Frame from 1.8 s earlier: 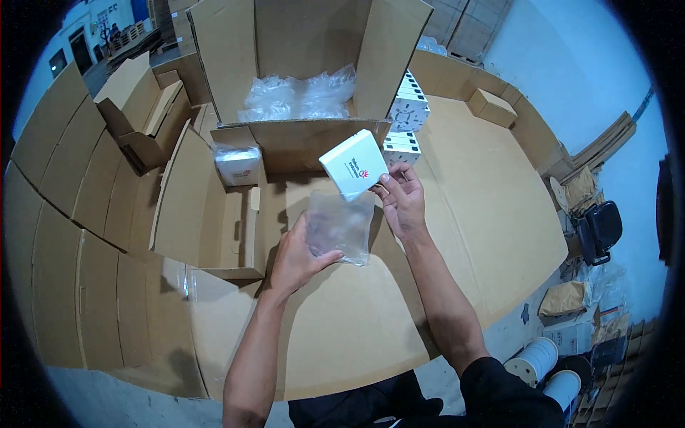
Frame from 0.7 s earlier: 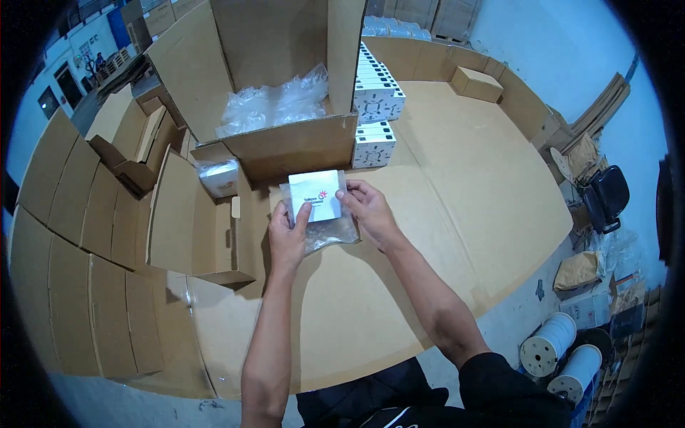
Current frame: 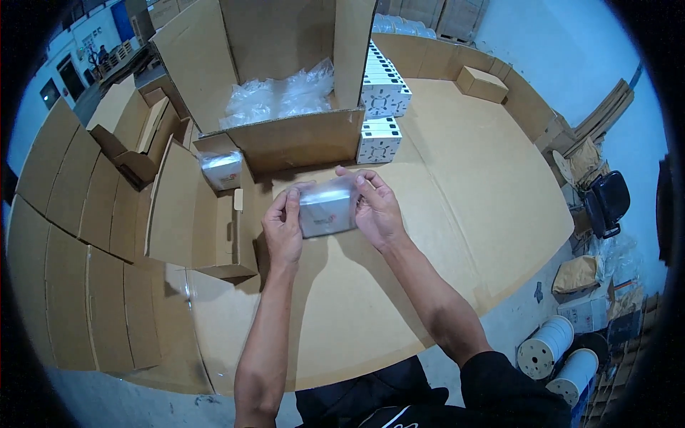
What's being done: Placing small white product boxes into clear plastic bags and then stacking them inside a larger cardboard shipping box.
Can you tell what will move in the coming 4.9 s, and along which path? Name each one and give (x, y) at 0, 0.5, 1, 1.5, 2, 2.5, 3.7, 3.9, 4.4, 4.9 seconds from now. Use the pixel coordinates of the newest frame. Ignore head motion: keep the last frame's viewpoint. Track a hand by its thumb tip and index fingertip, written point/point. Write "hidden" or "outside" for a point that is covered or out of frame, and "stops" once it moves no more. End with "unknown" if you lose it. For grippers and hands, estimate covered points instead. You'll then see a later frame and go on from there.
small white box with red logo: (325, 210) (324, 211) (325, 214) (326, 212) (327, 214) (324, 211) (228, 160) (222, 163) (226, 176) (222, 176)
clear plastic bag: (325, 208) (323, 209) (323, 211) (323, 211) (327, 213) (324, 210) (226, 161) (220, 163) (224, 174) (221, 173)
left hand: (295, 190)/(308, 186) (316, 204)/(311, 192) (309, 199)/(304, 202) (306, 197)/(295, 189) (319, 207)/(318, 196) (322, 208)/(317, 194) (325, 305)/(305, 273) (325, 305)/(306, 272) (327, 306)/(306, 273) (321, 304)/(303, 271)
right hand: (360, 178)/(356, 175) (335, 203)/(330, 194) (338, 196)/(349, 198) (337, 207)/(330, 196) (336, 208)/(331, 197) (341, 203)/(335, 191) (258, 154)/(256, 142) (249, 154)/(245, 142) (243, 166)/(239, 157) (266, 180)/(258, 164)

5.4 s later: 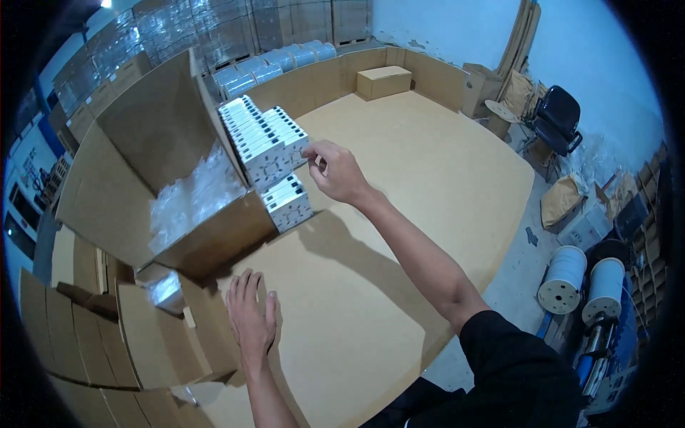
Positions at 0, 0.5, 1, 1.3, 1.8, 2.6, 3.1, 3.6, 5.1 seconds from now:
small white box with red logo: hidden hidden (307, 165) (338, 190) (278, 277) (251, 275) stops
right hand: (311, 166)/(306, 157) (309, 151)/(302, 135) (320, 163)/(310, 158) (354, 187)/(343, 179) (297, 266)/(284, 252) (281, 272)/(272, 246) (283, 275)/(272, 248) (304, 263)/(286, 250) (301, 276)/(292, 268)

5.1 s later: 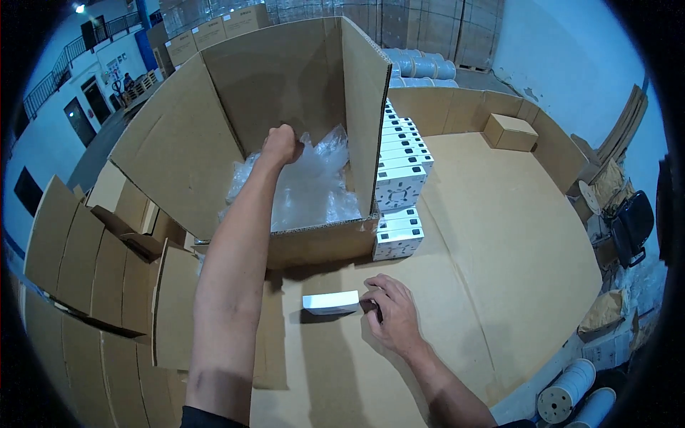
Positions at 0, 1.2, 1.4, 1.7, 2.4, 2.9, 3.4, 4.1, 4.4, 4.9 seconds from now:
clear plastic bag: (300, 160) (340, 322) (345, 333) (341, 311) (318, 332) (338, 338) (342, 340) (339, 340) (344, 337) (340, 341)
left hand: (296, 144)/(290, 141) (301, 319)/(306, 311) (311, 323)/(313, 315) (308, 328)/(309, 316) (284, 323)/(296, 317) (305, 325)/(315, 324) (310, 325)/(315, 325) (286, 320)/(297, 323) (310, 326)/(313, 333) (299, 321)/(306, 324)
right hand: (373, 311)/(368, 300) (401, 301)/(376, 295) (367, 327)/(359, 317) (358, 317)/(360, 316) (358, 339)/(366, 340) (355, 342)/(357, 334) (378, 311)/(370, 309) (370, 317)/(367, 326) (377, 312)/(370, 323) (378, 316)/(371, 326)

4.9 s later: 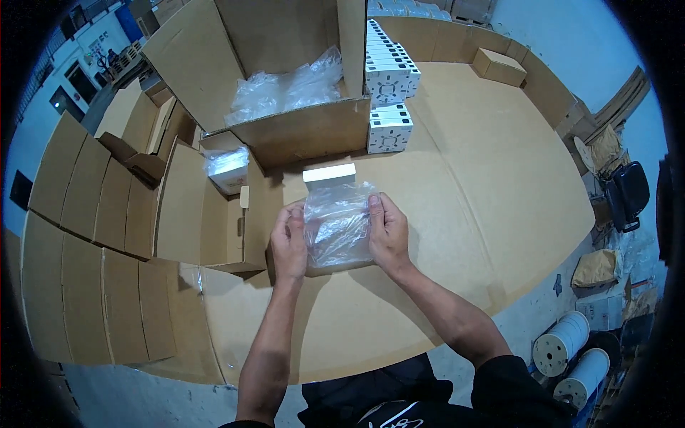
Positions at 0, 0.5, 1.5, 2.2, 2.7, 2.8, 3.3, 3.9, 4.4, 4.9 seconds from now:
clear plastic bag: (339, 227) (340, 242) (338, 240) (342, 231) (345, 231) (343, 232) (337, 235) (332, 231) (331, 235) (333, 225)
left hand: (299, 206)/(306, 212) (304, 207)/(300, 207) (290, 206)/(293, 211) (315, 216)/(318, 216) (343, 226)/(323, 220) (346, 229)/(324, 220) (353, 232)/(323, 217) (356, 242)/(321, 216) (354, 243)/(324, 213) (349, 239)/(318, 210)
right hand: (374, 196)/(369, 212) (354, 204)/(347, 211) (366, 198)/(355, 210) (357, 204)/(355, 212) (380, 186)/(377, 188) (383, 186)/(384, 179) (340, 218)/(344, 209) (324, 212)/(325, 207) (318, 222)/(313, 215) (379, 152)/(357, 161)

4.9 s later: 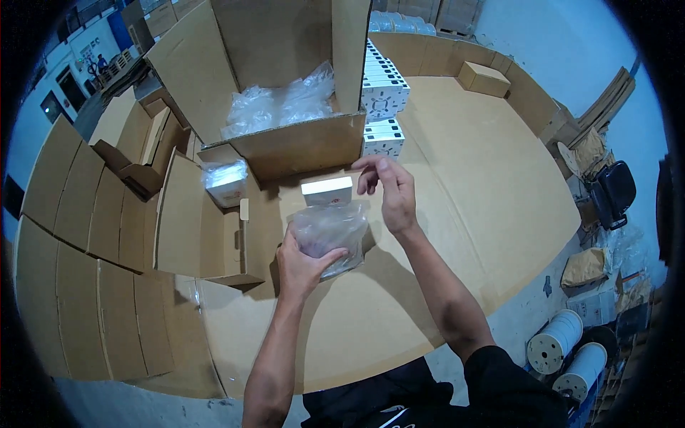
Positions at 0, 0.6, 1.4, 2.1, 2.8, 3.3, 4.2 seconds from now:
small white box with red logo: (327, 193) (325, 194) (338, 161) (330, 182) (333, 197) (327, 212) (314, 218)
clear plastic bag: (329, 236) (324, 233) (326, 235) (320, 234) (325, 239) (326, 242) (318, 227)
left hand: (344, 249)/(313, 222) (338, 243)/(310, 214) (341, 246)/(314, 215) (332, 240)/(302, 217) (331, 237)/(305, 220) (317, 225)/(309, 221) (284, 210)/(291, 205)
right hand: (374, 165)/(352, 174) (350, 196)/(338, 180) (362, 177)/(371, 168) (358, 184)/(365, 175) (356, 189)/(365, 181) (347, 202)/(352, 192) (344, 199)/(342, 199)

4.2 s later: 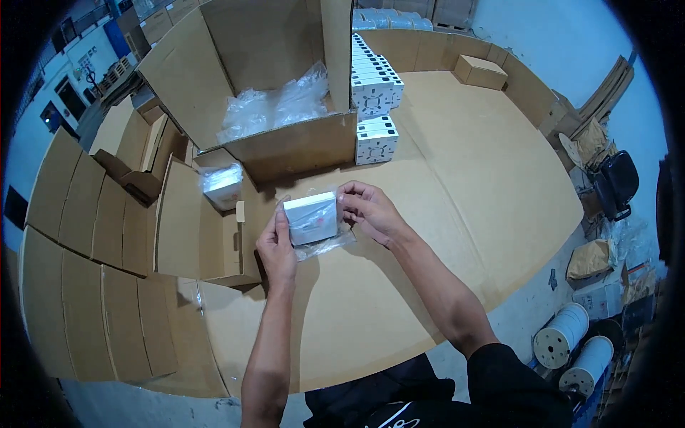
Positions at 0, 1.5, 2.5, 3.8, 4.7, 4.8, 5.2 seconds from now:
small white box with red logo: (311, 218) (322, 226) (322, 225) (323, 219) (223, 175) (225, 181) (225, 191)
clear plastic bag: (316, 227) (319, 223) (319, 224) (322, 218) (220, 175) (223, 181) (222, 188)
left hand: (281, 212)/(289, 206) (300, 217)/(298, 216) (301, 217)/(288, 209) (323, 226)/(306, 206) (327, 319)/(295, 287) stops
right hand: (340, 198)/(338, 198) (335, 212)/(338, 213) (339, 226)/(328, 209) (336, 212)/(330, 198) (248, 171)/(247, 157) (247, 175)/(244, 161) (237, 187)/(235, 175)

